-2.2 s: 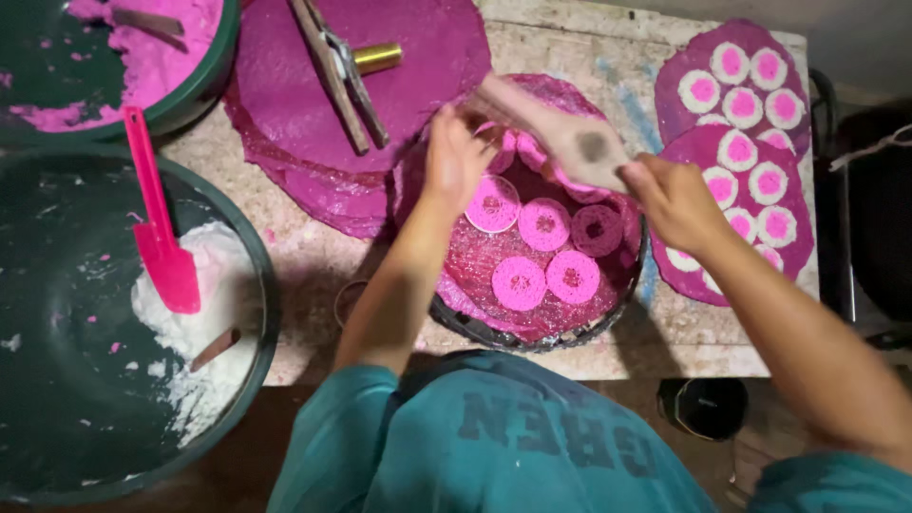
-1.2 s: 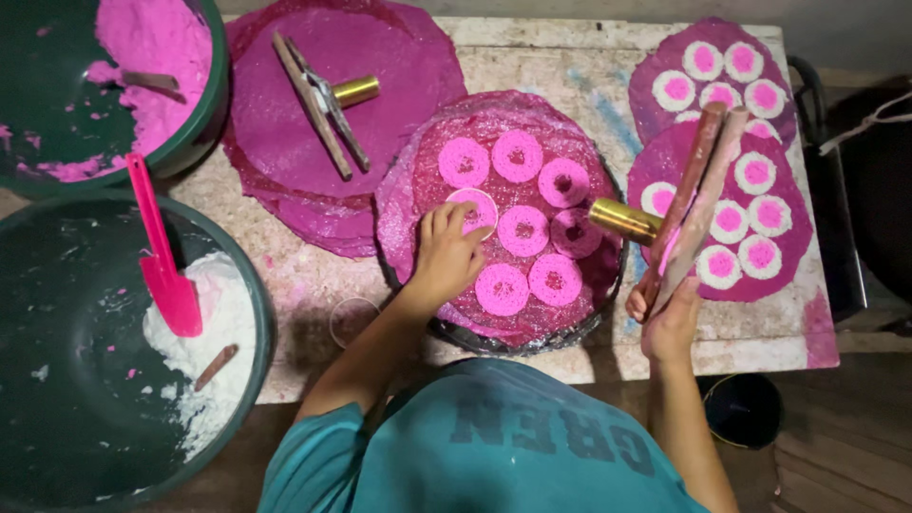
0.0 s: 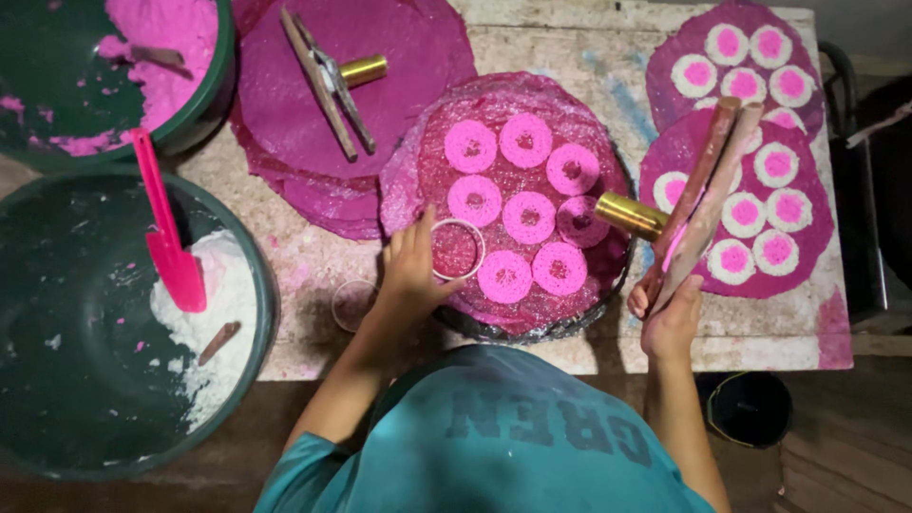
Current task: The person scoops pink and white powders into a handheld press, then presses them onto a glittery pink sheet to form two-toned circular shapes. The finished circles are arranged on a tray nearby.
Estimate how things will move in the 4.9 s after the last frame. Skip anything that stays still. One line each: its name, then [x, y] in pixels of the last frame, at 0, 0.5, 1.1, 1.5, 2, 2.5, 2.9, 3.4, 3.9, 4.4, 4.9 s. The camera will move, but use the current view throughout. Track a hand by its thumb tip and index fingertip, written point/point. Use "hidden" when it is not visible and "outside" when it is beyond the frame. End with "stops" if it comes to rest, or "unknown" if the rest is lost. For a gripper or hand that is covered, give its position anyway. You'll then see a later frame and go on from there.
wooden press with brass nozzle, pink-stained: [691, 214] [666, 218] [499, 491] outside outside outside outside outside outside outside outside
thin white ring mold: [455, 249] [456, 257] [437, 255] stops
wooden stick with pink dough on its tip: [154, 56] [154, 56] [154, 56] [154, 56] [154, 56] [148, 63] [144, 67] [149, 196] [77, 302] outside [28, 322]
left hand: [463, 282]/[427, 204] [468, 288]/[431, 212] [481, 494]/[471, 474] outside outside/[82, 424] outside/[6, 336] [6, 343]/[9, 312] [34, 348]/[37, 319] [1, 373]/outside outside outside
right hand: [704, 278]/[652, 276] [670, 298]/[641, 301] outside/[526, 441] outside/[438, 502] outside outside [167, 67]/[176, 59] [185, 221]/[180, 219] [129, 279]/[87, 267] [54, 320]/outside [96, 325]/[57, 305]

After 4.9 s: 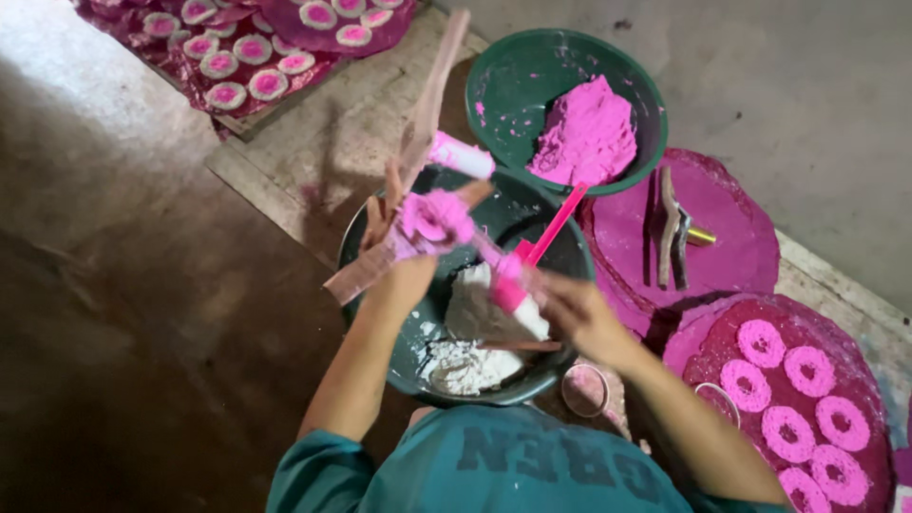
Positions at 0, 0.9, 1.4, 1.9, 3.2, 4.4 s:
wooden press with brass nozzle, pink-stained: [428, 209] [422, 235] [460, 245] [604, 367] [846, 414] [788, 400]
wooden stick with pink dough on its tip: [510, 271] [506, 262] [539, 189] [567, 125] stops
left hand: [435, 221]/[419, 189] [438, 253]/[428, 207] [467, 295]/[480, 275] [589, 399]/[588, 368] [769, 300]/[809, 324] [715, 295]/[749, 322]
right hand: [536, 300]/[519, 268] [543, 283]/[529, 260] [588, 147]/[588, 81] [757, 378]/[776, 305] outside/[892, 508] [869, 440]/[858, 485]

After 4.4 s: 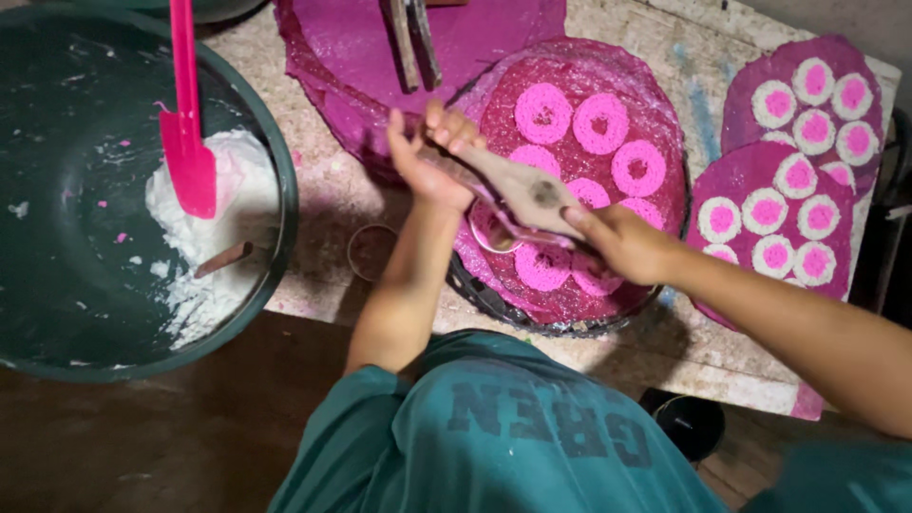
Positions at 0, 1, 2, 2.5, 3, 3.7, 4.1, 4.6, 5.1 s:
wooden press with brass nozzle, pink-stained: [519, 194] [632, 157] outside outside stops
wooden press with brass nozzle, white-stained: [410, 36] [410, 36] [410, 36] outside [513, 183] [528, 194] [548, 168] [556, 149] [570, 130]
thin white ring mold: [497, 227] [492, 226] [368, 237] [360, 248] stops
left hand: [391, 108]/[431, 129] [497, 253]/[478, 170] [379, 271]/[326, 199] [385, 234]/[358, 173] [425, 40]/[451, 69] [465, 100]/[467, 132] [490, 67]/[490, 97] [498, 48]/[497, 80] [526, 131]/[528, 135]
right hand: [571, 212]/[580, 255] [663, 241]/[608, 250] outside [383, 57]/[422, 2] [572, 225]/[554, 254] [569, 223]/[568, 242] [602, 196]/[595, 216] [597, 169]/[594, 189] [624, 167]/[617, 199]

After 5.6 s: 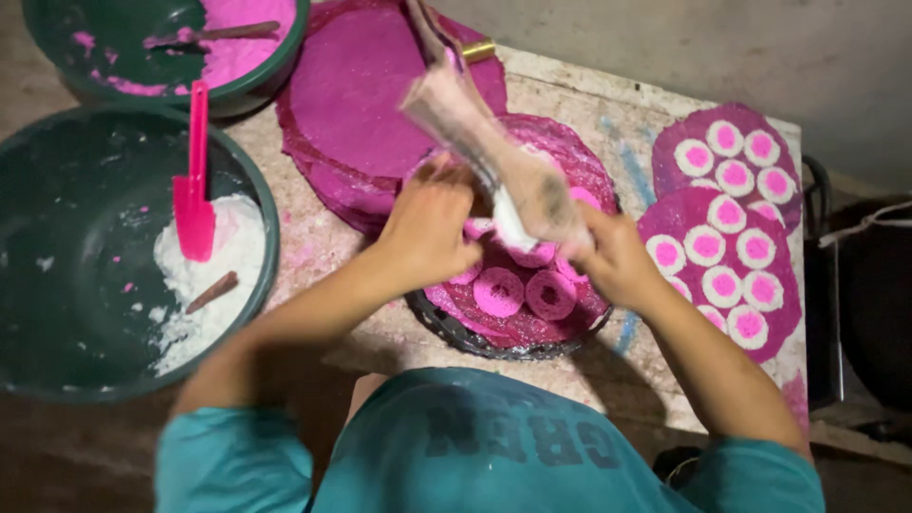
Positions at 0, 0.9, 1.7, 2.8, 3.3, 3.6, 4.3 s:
wooden press with brass nozzle, white-stained: [516, 185] [97, 435] outside [21, 284] outside outside outside
wooden stick with white dough on its tip: [211, 292] [211, 292] [230, 280] outside [15, 282] [5, 250] [63, 286]
left hand: [470, 233]/[478, 191] [98, 422]/[121, 384] outside [30, 291]/[23, 258] outside outside outside
right hand: [558, 252]/[558, 229] [141, 452]/[178, 406] [247, 281]/[239, 271] [41, 292]/[15, 275] [78, 305]/[32, 272] [43, 272]/outside [114, 295]/[90, 271]

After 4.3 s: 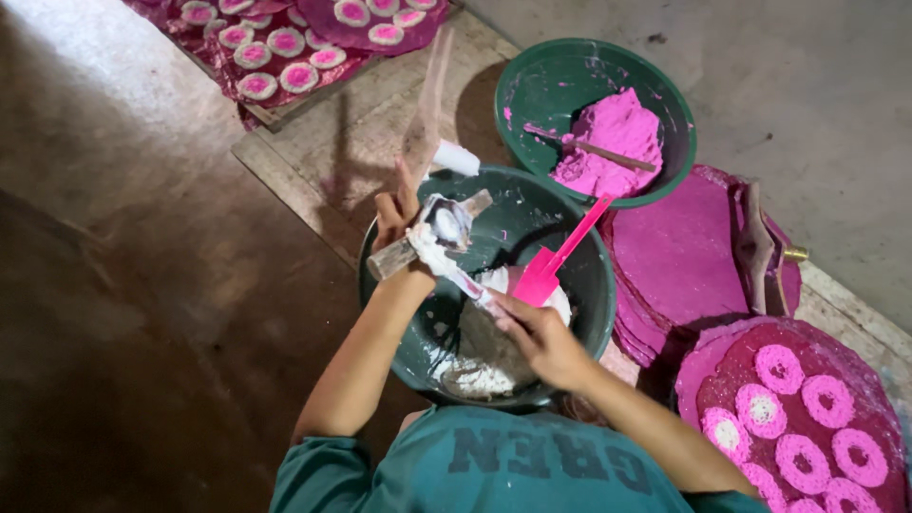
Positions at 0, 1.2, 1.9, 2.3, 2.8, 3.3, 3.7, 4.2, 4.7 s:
wooden press with brass nozzle, white-stained: [439, 218] [440, 259] [423, 234] [433, 235] [427, 256] [429, 288] [444, 284] [400, 256] [594, 397]
wooden stick with white dough on its tip: [477, 292] [507, 274] [482, 288] [474, 302] [539, 271] [510, 271] [509, 270] [555, 302] [554, 324]
left hand: [448, 219]/[393, 161] [451, 268]/[425, 205] [442, 238]/[423, 199] [452, 239]/[425, 189] [443, 288]/[419, 212] [449, 339]/[448, 294] [455, 335]/[462, 328] [422, 304]/[428, 295] [588, 430]/[596, 388]
right hand: [509, 320]/[497, 291] [579, 298]/[567, 283] [509, 322]/[494, 284] [502, 325]/[492, 296] [568, 300]/[548, 278] [529, 305]/[527, 265] [520, 302]/[515, 262] [556, 317]/[534, 263] [741, 418]/[746, 340]

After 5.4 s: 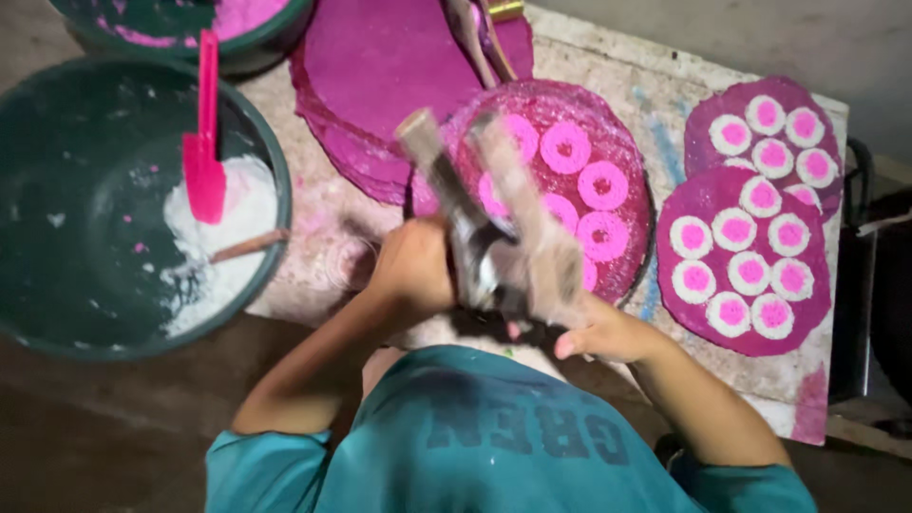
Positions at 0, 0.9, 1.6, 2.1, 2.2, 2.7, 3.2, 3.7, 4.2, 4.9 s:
wooden press with brass nozzle, white-stained: [513, 249] [553, 234] [499, 176] [533, 210] [541, 213] [533, 206] [611, 230] [592, 216] [553, 180] [627, 189]
left hand: [469, 283]/[465, 230] [452, 129]/[522, 105] [404, 91]/[423, 99] [436, 117]/[458, 121] [446, 115]/[467, 128] [440, 111]/[463, 127] [536, 129]/[553, 144] [532, 109]/[548, 132] [485, 84]/[504, 105] [562, 73]/[574, 100]
right hand: [563, 352]/[517, 311] [621, 250]/[562, 276] [555, 198]/[547, 238] [600, 231]/[579, 279] [611, 230]/[588, 274] [584, 234]/[582, 269] [663, 259]/[646, 298] [641, 245]/[638, 283] [600, 207]/[600, 240] [681, 219]/[666, 271]

